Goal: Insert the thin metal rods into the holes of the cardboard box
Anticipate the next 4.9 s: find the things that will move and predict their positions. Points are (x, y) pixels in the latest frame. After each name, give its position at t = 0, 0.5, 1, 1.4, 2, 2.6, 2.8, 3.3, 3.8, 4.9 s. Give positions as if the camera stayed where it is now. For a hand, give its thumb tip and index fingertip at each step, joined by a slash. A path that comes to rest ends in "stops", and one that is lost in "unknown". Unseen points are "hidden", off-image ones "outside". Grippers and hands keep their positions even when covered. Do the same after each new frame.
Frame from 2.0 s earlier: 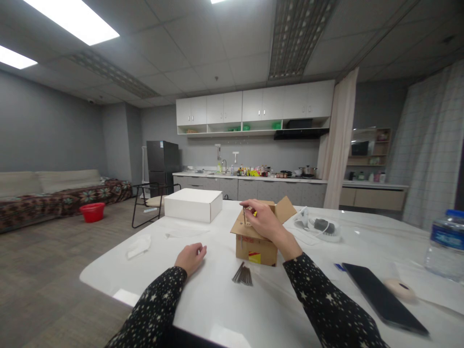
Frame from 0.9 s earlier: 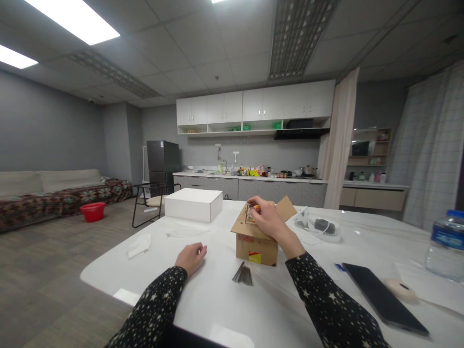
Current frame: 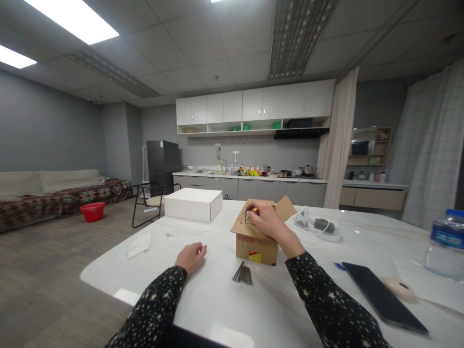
right hand: (252, 212)/(247, 213) (252, 215)/(247, 217) (252, 219)/(247, 222) (253, 221)/(247, 225) (252, 221)/(247, 223) (252, 222)/(246, 226) (252, 222)/(246, 226) (251, 223)/(246, 227) (252, 223)/(246, 226) (239, 275)/(238, 269)

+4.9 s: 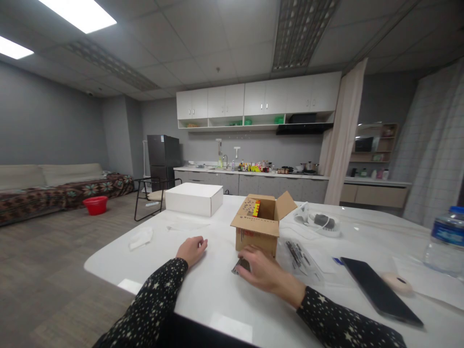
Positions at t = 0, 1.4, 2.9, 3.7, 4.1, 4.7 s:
right hand: (238, 267)/(237, 261) (232, 272)/(236, 268) (233, 271)/(235, 273) stops

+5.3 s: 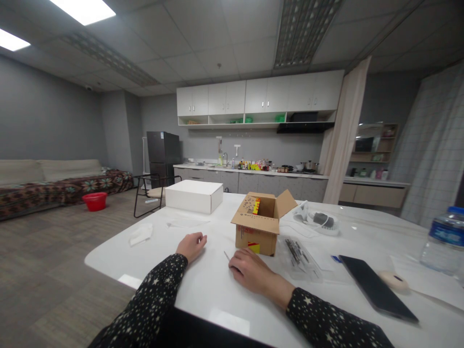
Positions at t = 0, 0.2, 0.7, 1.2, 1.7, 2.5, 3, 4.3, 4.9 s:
thin metal rod: (227, 256) (221, 265) (227, 258) (233, 254) (236, 255) (235, 257) (238, 228) (255, 205) (253, 206)
right hand: (235, 268)/(233, 272) (236, 269)/(232, 272) (239, 258)/(231, 259) (243, 259)/(233, 259) (245, 259)/(238, 258) (241, 258)/(235, 257) (252, 226)/(246, 225) (258, 201)/(258, 197) (257, 203)/(256, 200)

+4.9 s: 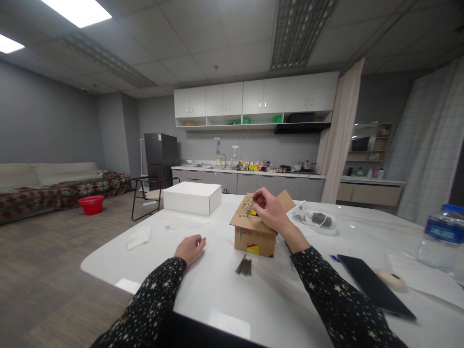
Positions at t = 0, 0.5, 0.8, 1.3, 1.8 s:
right hand: (255, 205)/(255, 201) (254, 205)/(254, 202) (254, 205)/(253, 203) (253, 205)/(252, 203) (252, 209)/(249, 209)

